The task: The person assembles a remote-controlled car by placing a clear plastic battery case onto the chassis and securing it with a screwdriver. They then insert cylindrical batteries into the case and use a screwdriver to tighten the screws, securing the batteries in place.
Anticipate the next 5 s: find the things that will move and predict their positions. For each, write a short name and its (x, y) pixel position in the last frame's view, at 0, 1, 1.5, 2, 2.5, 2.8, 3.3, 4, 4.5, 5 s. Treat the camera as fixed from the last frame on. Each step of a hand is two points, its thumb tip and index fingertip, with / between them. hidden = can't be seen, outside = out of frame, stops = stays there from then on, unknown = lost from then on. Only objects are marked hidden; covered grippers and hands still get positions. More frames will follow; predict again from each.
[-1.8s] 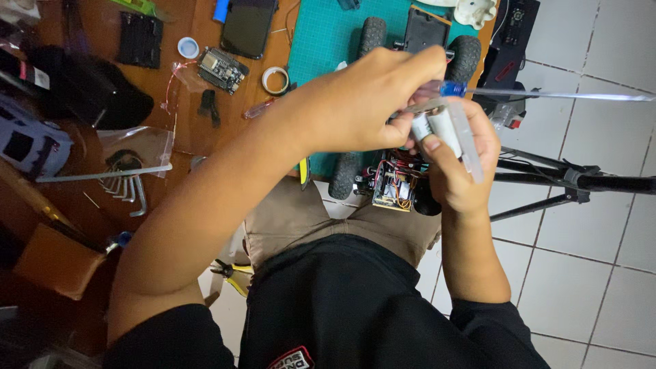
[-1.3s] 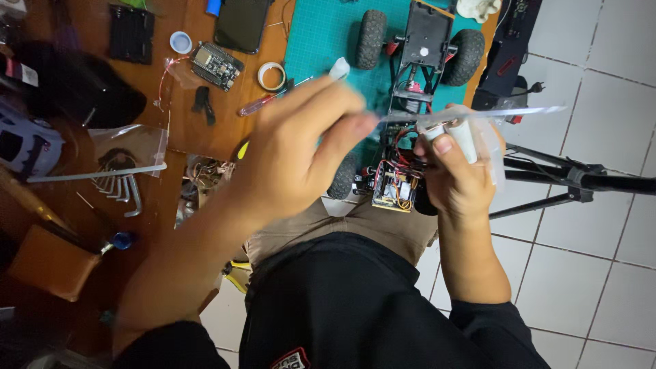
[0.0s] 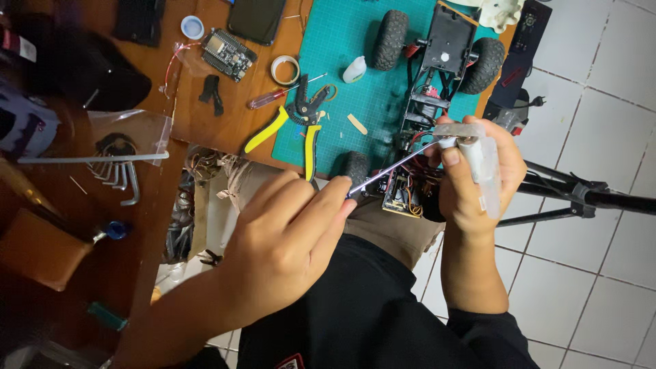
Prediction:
long screwdriver with blue translucent handle: (361, 187) (370, 199) (358, 178) (449, 97) (459, 91) (450, 80) (454, 27) outside outside outside
clear plastic battery case with batteries: (469, 158) (469, 158) (479, 148) (478, 140) (478, 139) (475, 137) (478, 104) (499, 53) (484, 41) (490, 44)
left hand: (350, 208)/(348, 181) (369, 227)/(352, 201) (358, 192)/(341, 185) (451, 137)/(435, 98) (462, 130)/(446, 108) (460, 123)/(442, 105) (465, 67)/(449, 64) (486, 45)/(472, 14) (477, 27)/(460, 5) (480, 33)/(451, 20)
right hand: (450, 151)/(466, 127) (453, 150)/(469, 123) (469, 143)/(468, 120) (468, 135)/(468, 105) (482, 133)/(486, 96) (465, 136)/(485, 89) (482, 107)/(473, 71) (512, 48)/(501, 47) (496, 32)/(506, 14) (493, 62)/(508, 11)

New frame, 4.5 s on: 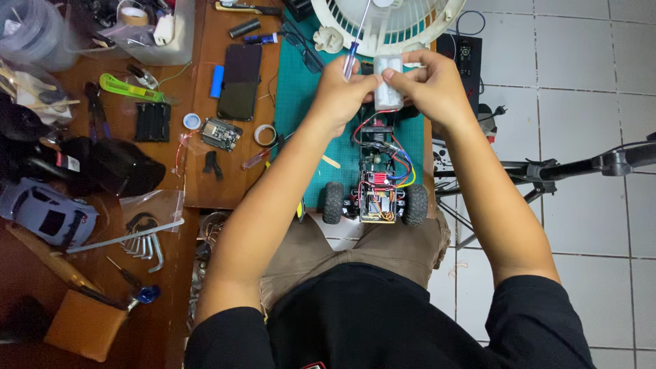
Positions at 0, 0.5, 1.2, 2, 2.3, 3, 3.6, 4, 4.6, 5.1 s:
long screwdriver with blue translucent handle: (356, 44) (350, 53) (351, 56) (352, 61) (338, 68) (347, 104) (340, 94) (345, 83) (370, 104) (372, 118)
clear plastic battery case with batteries: (388, 83) (390, 83) (391, 84) (391, 84) (403, 80) (415, 97) (395, 86) (387, 93) (390, 108) (387, 105)
left hand: (380, 77)/(365, 68) (380, 79)/(359, 78) (383, 80)/(361, 82) (383, 84)/(362, 89) (361, 89)/(343, 98) (368, 133)/(362, 122) (362, 120)/(355, 116) (365, 107)/(356, 102) (375, 118)/(378, 95) (369, 123)/(359, 116)
right hand: (389, 75)/(395, 63) (394, 92)/(393, 62) (400, 91)/(399, 68) (407, 94)/(397, 72) (416, 89)/(413, 72) (422, 104)/(421, 76) (403, 96)/(401, 70) (402, 101)/(391, 81) (403, 103)/(386, 93) (403, 99)/(399, 94)

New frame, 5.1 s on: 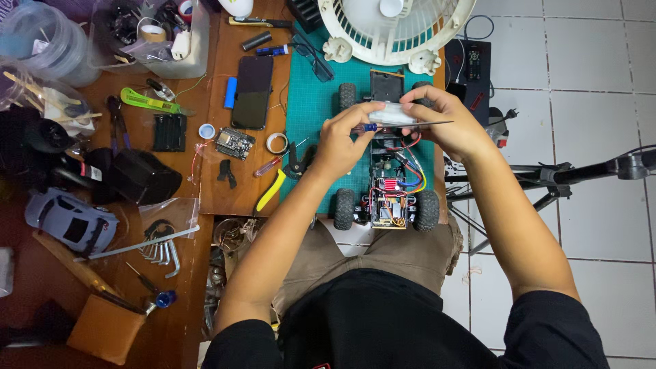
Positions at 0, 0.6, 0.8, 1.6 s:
long screwdriver with blue translucent handle: (377, 126) (371, 128) (362, 126) (368, 132)
clear plastic battery case with batteries: (392, 114) (388, 111) (380, 105) (388, 115)
left hand: (375, 131)/(364, 125) (372, 124)/(359, 127) (367, 120)/(351, 126) (371, 129)/(358, 133)
right hand: (407, 107)/(404, 103) (420, 103)/(410, 96) (436, 130)/(431, 118) (421, 178)/(421, 168)

